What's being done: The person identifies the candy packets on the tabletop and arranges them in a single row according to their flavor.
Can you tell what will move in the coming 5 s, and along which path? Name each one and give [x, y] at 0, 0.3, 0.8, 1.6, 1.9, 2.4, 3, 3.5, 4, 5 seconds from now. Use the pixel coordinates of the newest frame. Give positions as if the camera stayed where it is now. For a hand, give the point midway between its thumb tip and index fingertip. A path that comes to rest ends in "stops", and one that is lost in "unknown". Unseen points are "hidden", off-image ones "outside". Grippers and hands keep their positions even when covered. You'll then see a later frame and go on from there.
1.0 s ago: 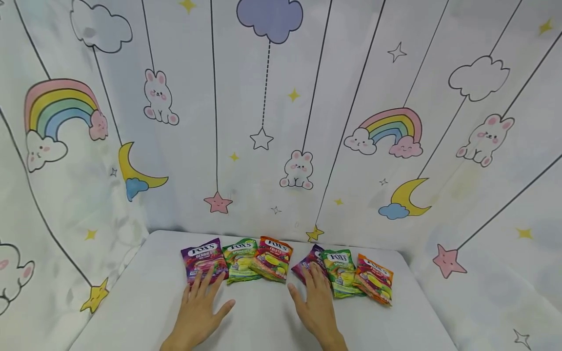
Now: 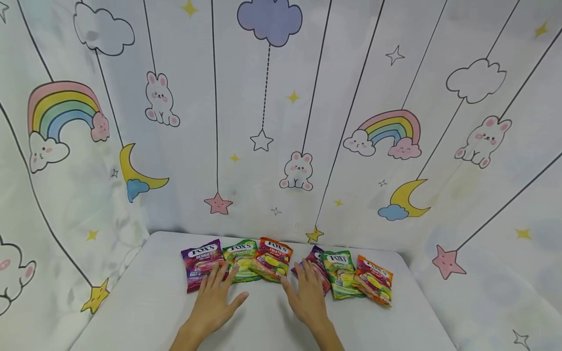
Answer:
left hand: [244, 280] [248, 280] [254, 278] [260, 275] [260, 276] [262, 276] [265, 275] [264, 271] [263, 267] [263, 266]
right hand: [290, 272] [287, 268] [283, 267] [283, 262] [286, 260] stops

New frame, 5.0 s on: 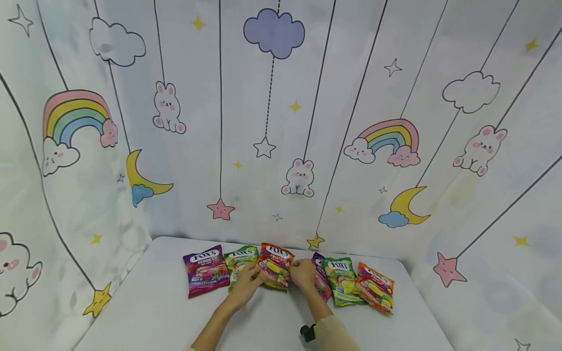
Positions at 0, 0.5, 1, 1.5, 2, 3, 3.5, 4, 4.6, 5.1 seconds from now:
orange Fox's candy packet: [275, 266] [274, 265] [273, 263] [274, 263] [271, 263] [258, 268] [251, 272] [242, 278] [227, 286] [216, 291]
left hand: [264, 271] [262, 271] [262, 271] [262, 272] [257, 273] [243, 280] [234, 284] [226, 290] [209, 297] [198, 303]
right hand: [290, 268] [289, 267] [290, 265] [291, 264] [288, 264] [277, 266] [269, 269] [261, 274] [246, 281] [236, 286]

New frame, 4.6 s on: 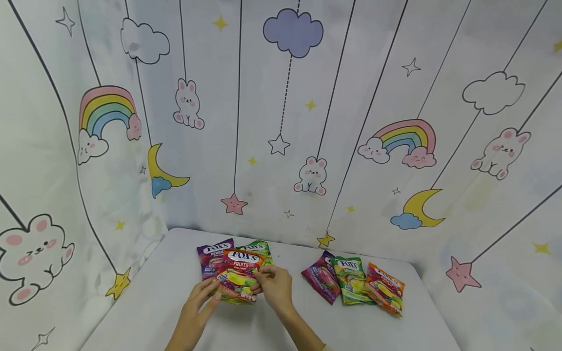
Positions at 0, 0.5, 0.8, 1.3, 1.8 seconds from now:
orange Fox's candy packet: [239, 277] [228, 281] [220, 285] [210, 293] [198, 299]
left hand: [222, 286] [211, 291] [201, 297] [189, 302] [177, 308]
right hand: [257, 274] [247, 277] [238, 282] [228, 289] [218, 296]

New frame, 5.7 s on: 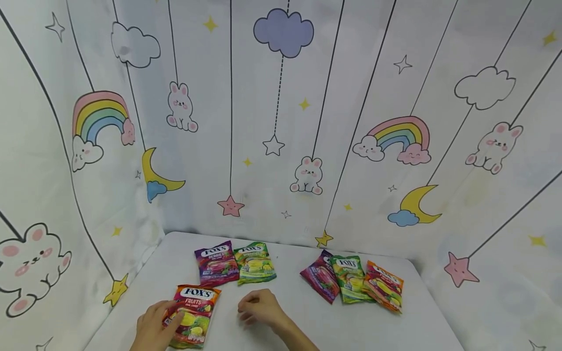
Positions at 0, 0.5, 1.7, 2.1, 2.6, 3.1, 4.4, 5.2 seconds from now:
left hand: [180, 309] [192, 295] [241, 299] [247, 297] [256, 297] [267, 297] [295, 294] [314, 293]
right hand: [240, 308] [255, 298] [284, 293] [292, 290] [304, 288] [313, 289] [342, 289] [360, 293]

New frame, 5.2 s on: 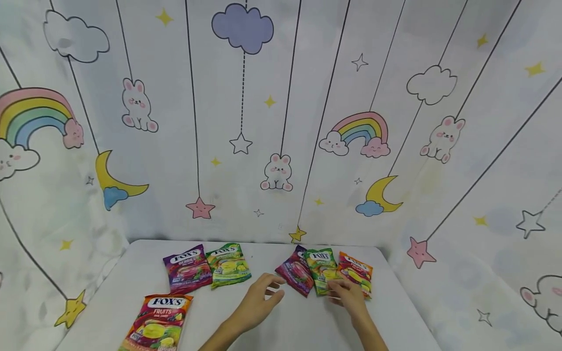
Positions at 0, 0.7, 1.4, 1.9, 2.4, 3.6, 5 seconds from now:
left hand: [287, 289] [298, 285] [312, 283] [323, 285] [329, 279] [335, 275] [347, 275]
right hand: [332, 283] [345, 285] [358, 283] [371, 280] [379, 280] stops

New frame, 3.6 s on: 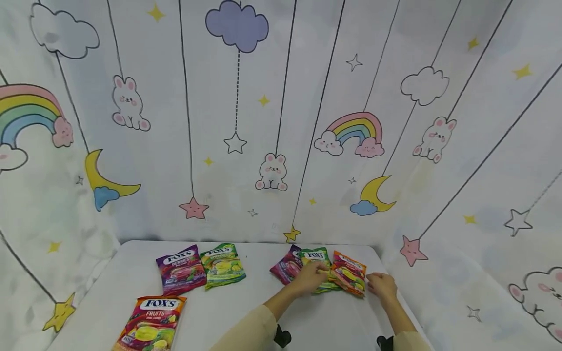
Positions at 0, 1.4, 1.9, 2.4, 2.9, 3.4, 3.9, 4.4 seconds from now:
orange Fox's candy packet: [349, 274] [348, 273] [349, 272] [349, 268] [348, 262] [341, 257] [336, 253] [329, 249]
left hand: [330, 274] [341, 273] [342, 274] [342, 270] [339, 265] [334, 262] [328, 258] [321, 255]
right hand: [373, 277] [370, 280] [369, 274] [368, 269] [367, 263] [360, 257] [354, 253] [347, 249]

